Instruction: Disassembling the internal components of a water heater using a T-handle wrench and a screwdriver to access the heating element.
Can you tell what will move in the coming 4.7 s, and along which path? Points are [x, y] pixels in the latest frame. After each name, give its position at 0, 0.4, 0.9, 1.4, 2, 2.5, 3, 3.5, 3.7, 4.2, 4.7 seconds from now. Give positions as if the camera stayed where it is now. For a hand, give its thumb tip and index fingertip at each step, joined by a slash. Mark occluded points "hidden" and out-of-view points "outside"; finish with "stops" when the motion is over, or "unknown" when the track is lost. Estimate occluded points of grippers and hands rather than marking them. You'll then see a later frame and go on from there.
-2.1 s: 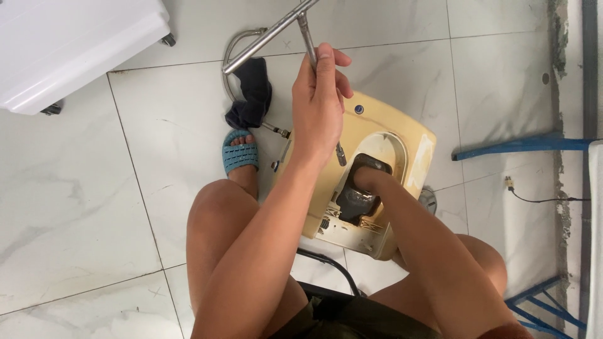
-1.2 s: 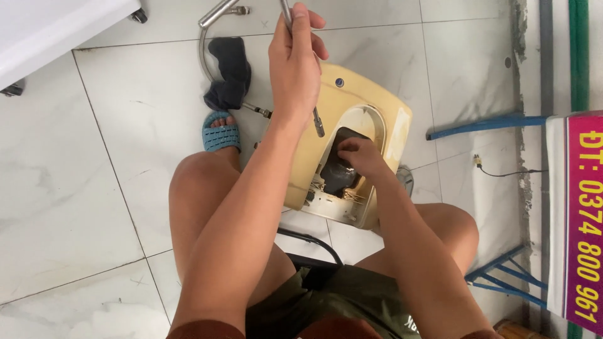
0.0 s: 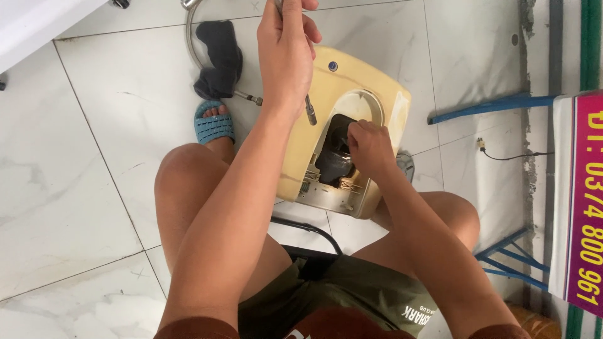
metal T-handle socket wrench: [282, 11] [283, 10] [295, 11] [299, 7] [297, 8] [299, 9] [305, 10] [313, 15] [312, 12] [311, 14] [310, 17]
coiled heating element with black flange: [344, 148] [345, 142] [346, 143] [347, 140] [346, 139] [347, 139] [347, 137] [349, 133] [349, 130] [362, 131] [354, 166]
left hand: outside/[314, 13] outside/[315, 13] outside/[326, 16] outside/[329, 17] outside/[329, 17] outside/[331, 17] outside/[334, 18] [326, 1]/[340, 24] [324, 2]/[339, 23] [321, 2]/[339, 26] [319, 3]/[339, 27]
right hand: [363, 141]/[357, 145] [357, 137]/[361, 135] [359, 137]/[362, 140] [360, 134]/[362, 129] [357, 137]/[362, 132] [362, 138]/[361, 133] [363, 135]/[359, 132] [357, 126]/[350, 120] [358, 123]/[353, 121] [370, 121]/[360, 115] [369, 177]/[368, 173]

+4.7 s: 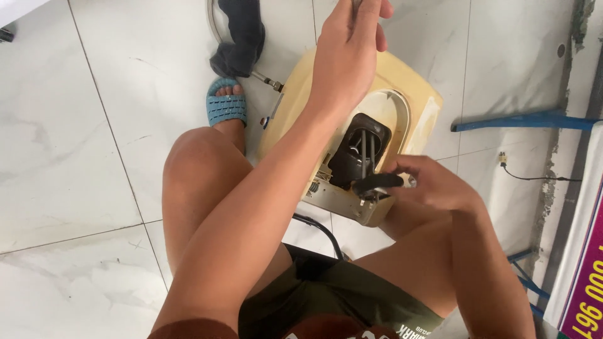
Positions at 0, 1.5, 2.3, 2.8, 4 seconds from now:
metal T-handle socket wrench: [356, 6] [353, 37] [383, 3] [387, 18] [578, 181]
coiled heating element with black flange: [372, 175] [482, 164] [448, 98] [435, 106] [546, 173]
left hand: outside/[388, 22] [377, 1]/[385, 27] [391, 1]/[400, 30] [400, 10]/[409, 34] [355, 149]/[338, 113]
right hand: [387, 190]/[387, 185] [490, 184]/[517, 196] [438, 110]/[441, 115] [438, 112]/[449, 108] [552, 173]/[559, 171]

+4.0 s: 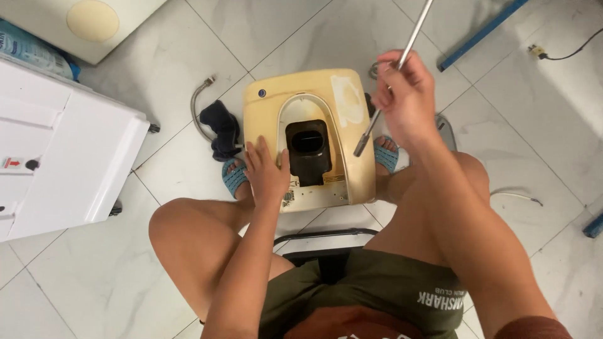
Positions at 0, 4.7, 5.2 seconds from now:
metal T-handle socket wrench: [403, 58] [406, 81] [404, 69]
right hand: [380, 69]/[379, 65] [416, 64]/[423, 81] [401, 58]/[386, 72]

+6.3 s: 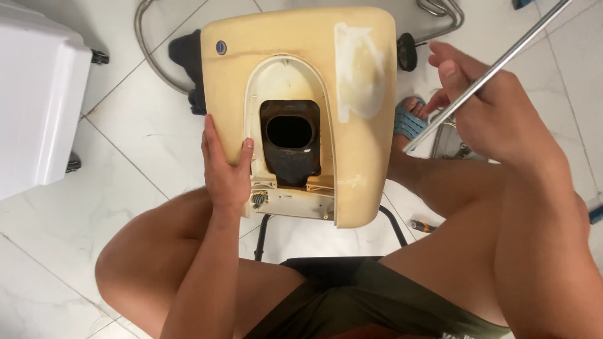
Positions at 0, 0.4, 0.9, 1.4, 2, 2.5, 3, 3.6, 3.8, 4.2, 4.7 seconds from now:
metal T-handle socket wrench: [485, 77] [432, 97] [426, 91] [414, 94] [421, 95] [423, 96] [422, 97] [418, 94] [417, 94] stops
left hand: [248, 140]/[208, 116] [256, 144]/[211, 120] [259, 143]/[211, 119] [261, 143]/[215, 121] [257, 141]/[211, 118] [256, 142]/[211, 118] [257, 141]/[211, 118] stops
right hand: [447, 62]/[432, 50] [399, 85]/[400, 60] [395, 82]/[401, 57] [387, 89]/[385, 74] [390, 87]/[399, 58] [392, 83]/[395, 60] [389, 84]/[393, 59] [385, 80]/[392, 55] [385, 81]/[391, 55] [381, 82]/[392, 55] [381, 81]/[399, 51]

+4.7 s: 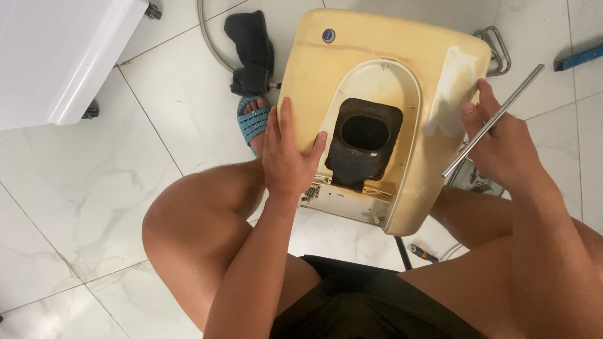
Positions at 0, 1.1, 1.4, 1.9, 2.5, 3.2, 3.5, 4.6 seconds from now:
metal T-handle socket wrench: [492, 121] [488, 127] [493, 129] [489, 127] [495, 134] [493, 134] [491, 134] [496, 120]
right hand: [469, 103]/[483, 80] [456, 115]/[474, 81] [464, 116]/[476, 82] [461, 114]/[475, 81] [461, 125]/[474, 83] [457, 124]/[468, 86] [456, 125]/[466, 87] [458, 105]/[476, 73]

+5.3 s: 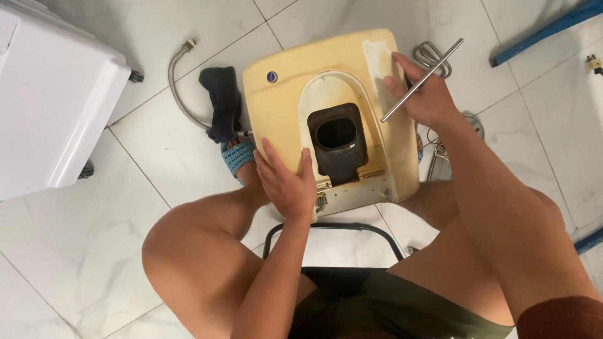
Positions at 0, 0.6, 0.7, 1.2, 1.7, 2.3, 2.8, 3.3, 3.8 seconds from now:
metal T-handle socket wrench: [421, 81] [448, 113] [454, 119] [541, 300] [407, 209] [357, 129] [366, 134] [360, 128] [352, 127]
left hand: [306, 152]/[262, 141] [306, 150]/[262, 140] [306, 149]/[262, 140] [307, 155]/[264, 145] [309, 150]/[268, 134] [368, 113]/[359, 117] [365, 142]/[355, 122] [358, 126]/[351, 122] [353, 130]/[349, 121]
right hand: [385, 77]/[396, 54] [448, 91]/[428, 98] [451, 99]/[431, 109] [545, 315]/[516, 308] [420, 204]/[401, 227] [350, 133]/[356, 135] [362, 139]/[359, 138] [366, 131]/[363, 136] [356, 132]/[360, 140]

